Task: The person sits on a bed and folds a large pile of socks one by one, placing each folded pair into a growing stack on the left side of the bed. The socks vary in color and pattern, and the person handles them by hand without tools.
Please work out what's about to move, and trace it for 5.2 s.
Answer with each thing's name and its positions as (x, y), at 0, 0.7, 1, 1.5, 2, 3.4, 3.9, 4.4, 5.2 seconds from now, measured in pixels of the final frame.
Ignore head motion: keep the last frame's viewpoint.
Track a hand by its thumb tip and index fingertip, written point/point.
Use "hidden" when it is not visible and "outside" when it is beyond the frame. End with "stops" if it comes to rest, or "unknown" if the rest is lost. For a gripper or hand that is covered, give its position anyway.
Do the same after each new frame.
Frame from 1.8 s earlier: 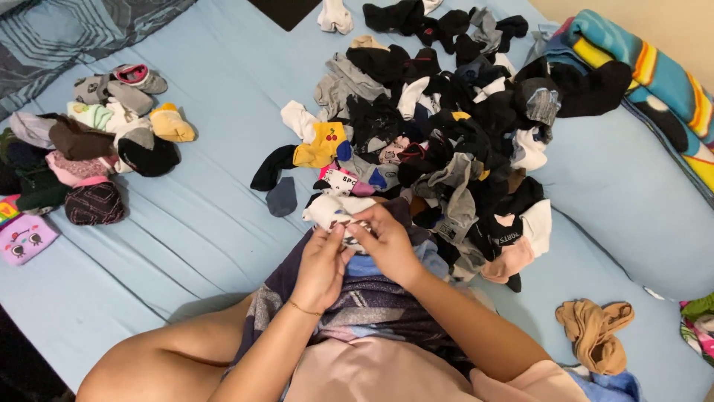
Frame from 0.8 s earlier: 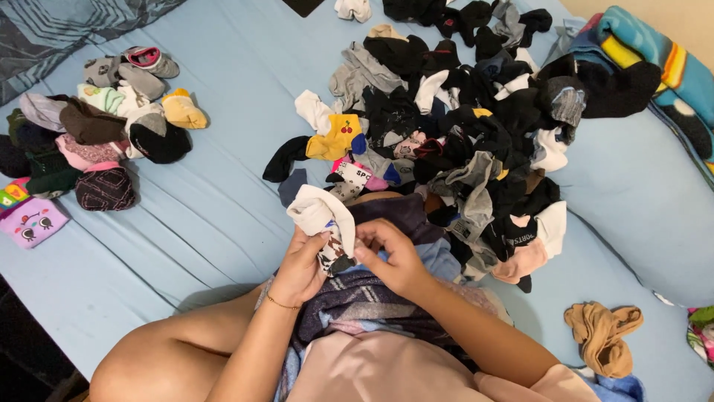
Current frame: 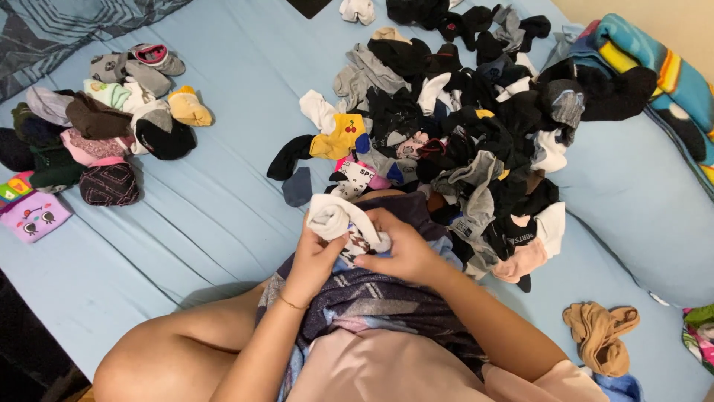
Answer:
white socks with brown pattern: (344, 227) (342, 230) (357, 225) (361, 234) (369, 238) (304, 222) (121, 126) (115, 126) (115, 126)
left hand: (343, 235)/(323, 201) (338, 225)/(324, 208) (337, 226)/(345, 228) (346, 246)/(339, 218) (347, 249)/(339, 242) (304, 229)/(307, 187) (122, 134)/(123, 108) unknown
right hand: (353, 262)/(356, 222) (356, 247)/(352, 236) (366, 237)/(364, 222) (379, 236)/(374, 207) (385, 229)/(395, 235) (307, 225)/(328, 221) (410, 166)/(412, 153) (490, 200)/(495, 208) (421, 158)/(435, 140)

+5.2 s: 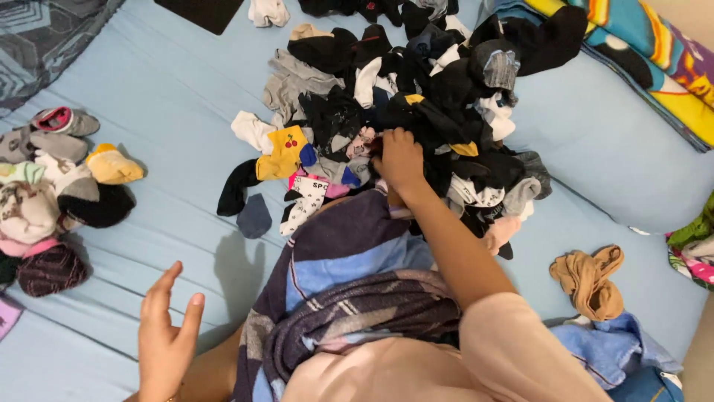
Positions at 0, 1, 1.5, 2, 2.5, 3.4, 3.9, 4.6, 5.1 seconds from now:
gray socks with daisy: (284, 94) (284, 94) (284, 94) (284, 94) (284, 94) (284, 94) (284, 94) (284, 94) (310, 95)
beige sock with dark toe: (310, 32) (310, 32) (310, 32) (310, 32) (310, 32) (328, 84) (229, 140) stops
long gray sock: (305, 74) (305, 74) (305, 74) (305, 74) (375, 115) (360, 141) (349, 158) stops
left hand: (198, 298)/(179, 267) (250, 306)/(248, 281) (312, 310)/(306, 280) (304, 296)/(300, 273) (312, 282)/(308, 273) (312, 286)/(307, 277) (312, 294)/(305, 277) (318, 225)/(310, 205) (288, 231)/(278, 208)
right hand: (375, 157)/(385, 134) (515, 107)/(517, 109) (375, 144)/(375, 122) (321, 96)/(309, 61) (392, 150)/(398, 153) (314, 128)/(314, 130) (297, 201)/(300, 202) (292, 158)/(290, 153) (318, 78)/(314, 81)

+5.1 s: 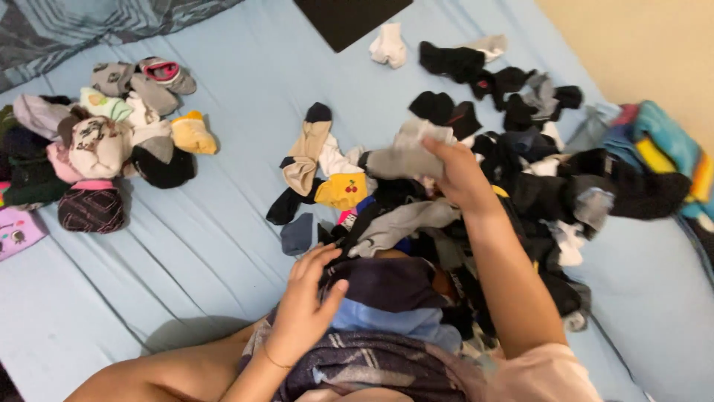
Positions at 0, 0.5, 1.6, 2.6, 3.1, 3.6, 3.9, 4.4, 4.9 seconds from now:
gray socks with daisy: (411, 154) (388, 322) (393, 305) (377, 284) (351, 317) (343, 339) (343, 346) (344, 330) (354, 337)
left hand: (345, 281)/(342, 252) (361, 303)/(376, 287) (391, 355)/(390, 331) (368, 287)/(361, 281) (343, 303)/(347, 298) (339, 321)/(337, 302) (341, 325)/(344, 302) (341, 319)/(332, 305) (326, 324)/(315, 315)
right hand: (423, 140)/(416, 139) (413, 345)/(420, 293) (403, 334)/(403, 332) (393, 301)/(388, 287) (373, 353)/(360, 325) (363, 360)/(369, 350) (365, 361)/(372, 356) (348, 361)/(363, 325) (372, 330)/(367, 307)

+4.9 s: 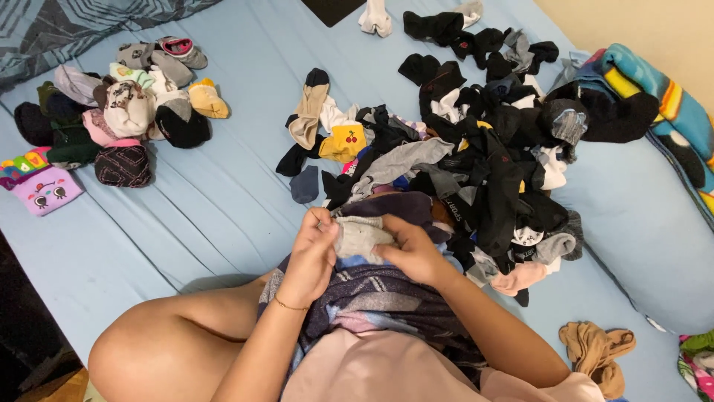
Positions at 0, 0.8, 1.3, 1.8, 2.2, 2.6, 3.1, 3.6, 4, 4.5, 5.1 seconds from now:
gray socks with daisy: (361, 238) (367, 221) (345, 238) (174, 120) (207, 149) stops
yellow cherry sock: (344, 143) (344, 143) (344, 143) (344, 143) (344, 143) (344, 143) (344, 143) (344, 143) (344, 143) (346, 161) (352, 122)
plain white sock: (335, 115) (335, 115) (335, 115) (335, 115) (335, 115) (335, 115) (335, 115) (335, 115) (335, 115) (360, 110) (386, 56)
gray sock with blue markings: (567, 123) (567, 123) (567, 123) (567, 123) (567, 123) (567, 123) (567, 123) (567, 123) (567, 123) (567, 123) (561, 155)
left hand: (336, 229)/(326, 224) (373, 258)/(374, 256) (335, 234)/(334, 209) (175, 120)/(133, 117) (236, 137)/(213, 101) (297, 91)/(290, 72) (297, 98)/(294, 88) (295, 101)/(292, 85) (283, 132)/(277, 114) (229, 201)/(238, 172) (297, 175)/(275, 152)
right hand: (378, 243)/(372, 225) (374, 224)/(392, 228) (370, 235)/(372, 227) (363, 217)/(371, 214) (345, 161)/(354, 164) outside outside (326, 14)/outside (312, 136)/(316, 114) (358, 142)/(361, 147) (476, 126)/(492, 113)

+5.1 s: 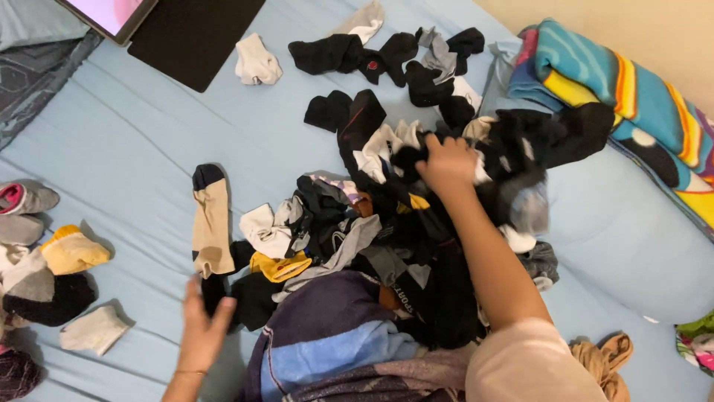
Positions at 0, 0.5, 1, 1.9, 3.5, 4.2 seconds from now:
navy socks with small emblem: hidden hidden hidden (364, 178) (408, 225) outside
purple and white striped sock: (340, 188) (340, 188) (340, 188) (456, 166) (451, 128) (451, 128)
gray sock with blue markings: (528, 207) (618, 258) hidden hidden hidden hidden
left hand: (229, 301)/(195, 277) (272, 287)/(265, 261) (267, 239)/(255, 220) (272, 239)/(258, 217) outside (321, 391)/(314, 356)
right hand: (422, 165)/(436, 145) (524, 239)/(532, 226) (527, 257)/(541, 236) (462, 132)/(463, 140) (421, 185)/(422, 182) outside/(360, 361)

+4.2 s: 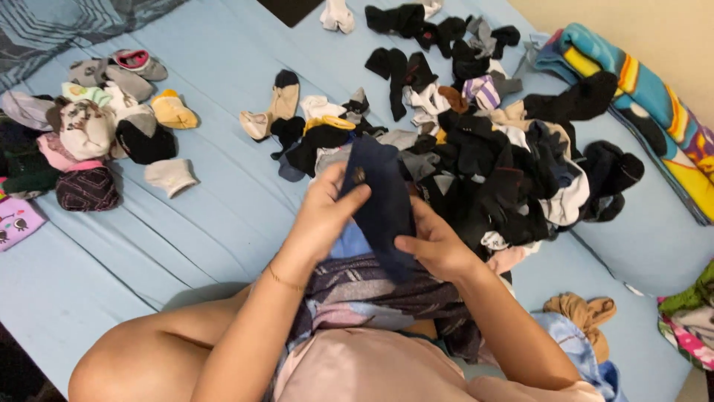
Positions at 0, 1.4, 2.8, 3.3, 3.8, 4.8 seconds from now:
navy socks with small emblem: (379, 203) (377, 212) (309, 230) (265, 225) (254, 225) (256, 220)
left hand: (369, 188)/(366, 168) (372, 232)/(357, 224) (306, 229)/(303, 224) (265, 220)/(256, 218) (262, 254)/(241, 231) (229, 242)/(222, 247)
right hand: (396, 243)/(394, 196) (388, 230)/(388, 221) (342, 250)/(344, 242) (306, 226)/(304, 221) (304, 211)/(277, 191) (270, 213)/(278, 202)

